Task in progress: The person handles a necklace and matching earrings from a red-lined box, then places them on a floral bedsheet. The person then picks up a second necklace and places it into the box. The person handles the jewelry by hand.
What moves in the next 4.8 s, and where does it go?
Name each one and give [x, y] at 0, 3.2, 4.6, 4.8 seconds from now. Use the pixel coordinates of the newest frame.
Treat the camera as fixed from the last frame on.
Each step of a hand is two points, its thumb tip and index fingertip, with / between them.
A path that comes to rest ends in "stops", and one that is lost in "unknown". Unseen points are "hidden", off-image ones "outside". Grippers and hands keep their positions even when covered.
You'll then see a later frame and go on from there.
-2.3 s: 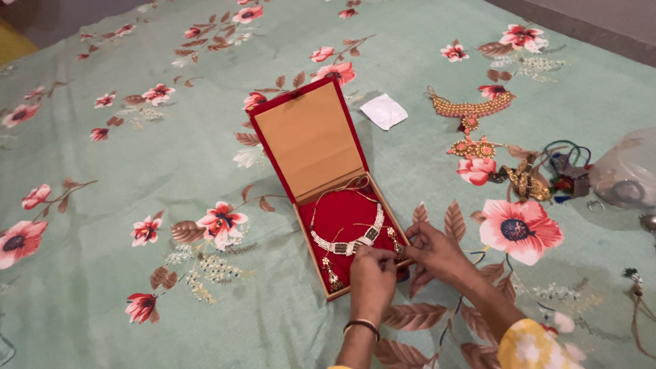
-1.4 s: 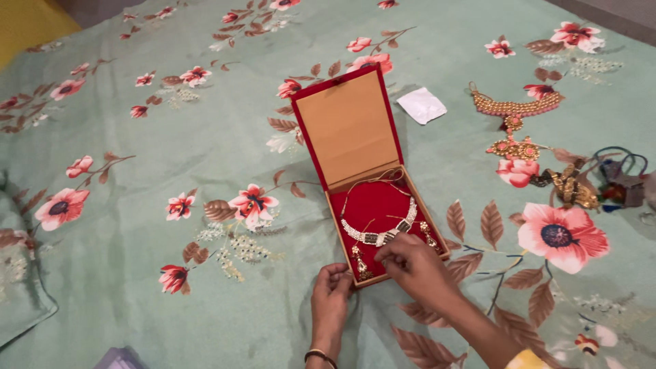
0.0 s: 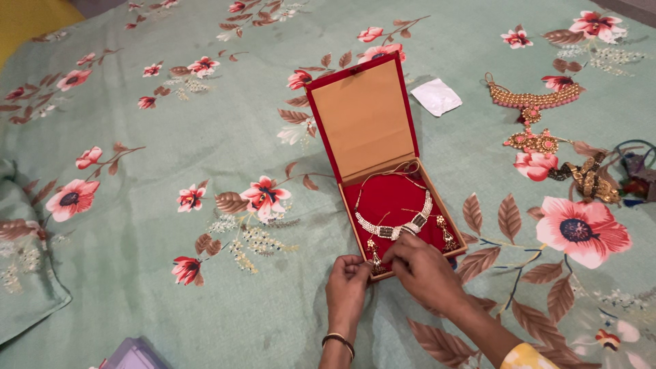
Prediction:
right hand: [395, 262]/[389, 259] [429, 267]/[411, 237] [454, 214]/[442, 200] [457, 212]/[446, 200]

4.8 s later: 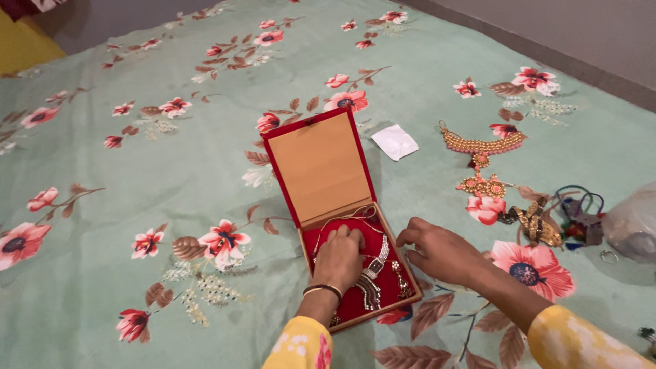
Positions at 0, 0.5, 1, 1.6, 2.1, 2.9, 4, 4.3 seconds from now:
gold dangling earring: [401, 280] [401, 280] [401, 280] [401, 280] [401, 280] [402, 277] [400, 257] [403, 252]
left hand: [360, 257]/[359, 246] [360, 251]/[359, 247] [380, 240]/[374, 236] [383, 243]/[382, 237] [371, 247]/[370, 244] [383, 240]/[386, 233] [378, 237]/[385, 233] [373, 236]/[383, 233]

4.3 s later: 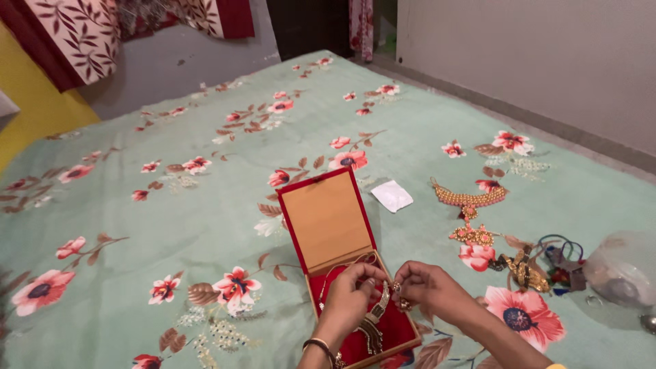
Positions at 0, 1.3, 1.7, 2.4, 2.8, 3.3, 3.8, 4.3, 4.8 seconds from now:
gold dangling earring: [401, 296] [525, 268] [563, 270] [599, 317] [599, 320] [594, 318] [597, 314] stops
left hand: [373, 280]/[382, 278] [503, 255]/[497, 251] [534, 247]/[537, 253] [564, 273]/[568, 278] [560, 286]/[570, 292] [560, 296]/[563, 298] [559, 303]/[558, 300] [553, 321]/[547, 316] [415, 316]/[417, 310]
right hand: [403, 292]/[399, 288] [523, 253]/[516, 254] [580, 250]/[569, 255] [609, 298]/[604, 298] [612, 302]/[608, 303] [608, 301]/[606, 301] [627, 305]/[621, 302] [623, 322]/[639, 318] [521, 298]/[530, 285]

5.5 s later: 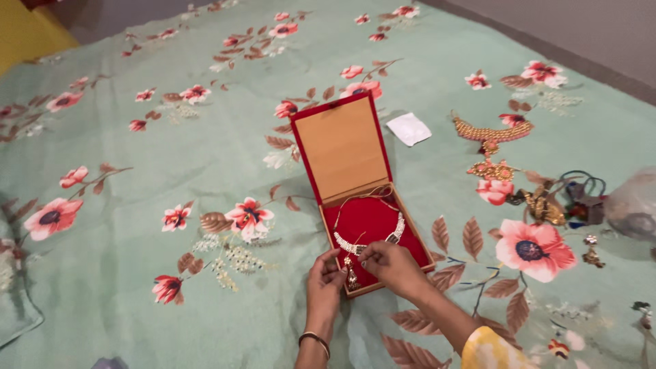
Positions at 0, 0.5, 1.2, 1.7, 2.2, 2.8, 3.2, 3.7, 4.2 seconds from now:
gold dangling earring: [351, 274] [351, 274] [351, 274] [351, 274] [351, 274] [361, 274] [363, 263] [360, 257] [368, 261]
left hand: [346, 268]/[339, 250] [351, 270]/[347, 250] [355, 257]/[348, 255] [356, 259]/[350, 259] [357, 259]/[352, 257] [356, 259]/[351, 258] [356, 251]/[356, 250] [356, 246]/[357, 245] [370, 251]/[370, 250]
right hand: [366, 264]/[363, 260] [365, 264]/[364, 251] [366, 264]/[364, 254] [367, 256]/[370, 252] [368, 253]/[370, 251] [368, 255]/[371, 252] [368, 255]/[371, 253] [369, 259]/[365, 253] [377, 241]/[372, 254]

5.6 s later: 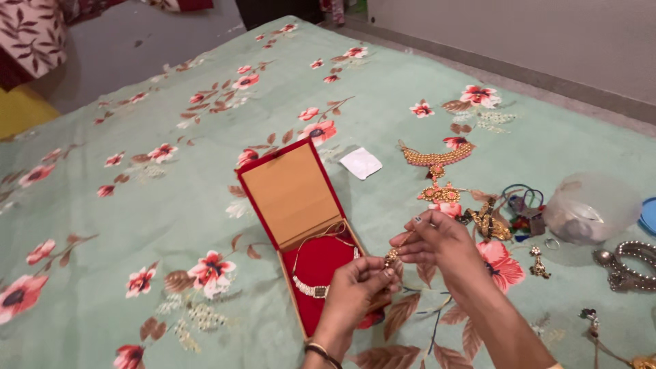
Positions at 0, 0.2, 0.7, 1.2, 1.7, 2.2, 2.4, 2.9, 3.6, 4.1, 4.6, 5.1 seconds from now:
gold dangling earring: [391, 261] [404, 257] [469, 253] [527, 260] [535, 265] [536, 267] [536, 267] [533, 265] stops
left hand: [386, 273]/[387, 267] [402, 266]/[404, 262] [462, 255]/[468, 250] [519, 255]/[521, 248] [530, 254]/[530, 251] [533, 250]/[529, 250] [536, 250]/[530, 249] [536, 258]/[524, 250] [533, 273]/[522, 260] [498, 289]/[489, 280] [378, 286]/[373, 281] [254, 286]/[250, 279]
right hand: [419, 218]/[411, 229] [441, 212]/[432, 223] [516, 207]/[506, 217] [589, 221]/[580, 231] [600, 238]/[587, 242] [603, 242]/[588, 246] [606, 242]/[589, 246] [595, 244]/[592, 238] [588, 253]/[584, 249] [583, 257]/[581, 250] [459, 230]/[462, 218] [310, 260]/[300, 234]

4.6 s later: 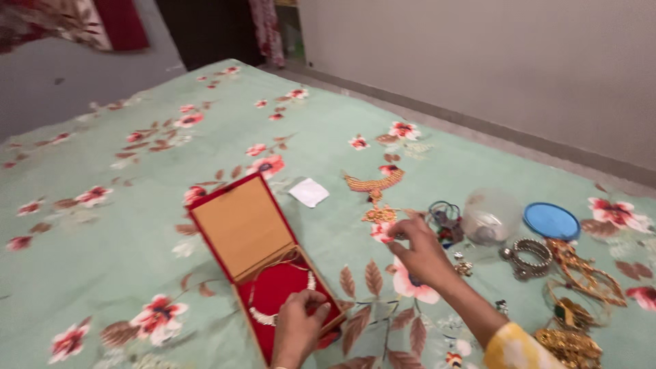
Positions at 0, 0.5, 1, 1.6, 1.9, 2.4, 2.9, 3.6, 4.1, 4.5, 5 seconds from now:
left hand: [326, 305]/[321, 301] [204, 320]/[199, 313] [123, 304]/[126, 295] [198, 286]/[194, 284] [237, 283]/[236, 281] [252, 279]/[240, 274] [249, 273]/[243, 274] [252, 275]/[248, 279] [252, 275]/[249, 278] [253, 275]/[249, 277] [282, 263]/[277, 249]
right hand: [390, 246]/[391, 235] [259, 284]/[249, 261] [191, 284]/[179, 265] [266, 211]/[260, 204] [301, 209]/[294, 204] [297, 250]/[295, 247] stops

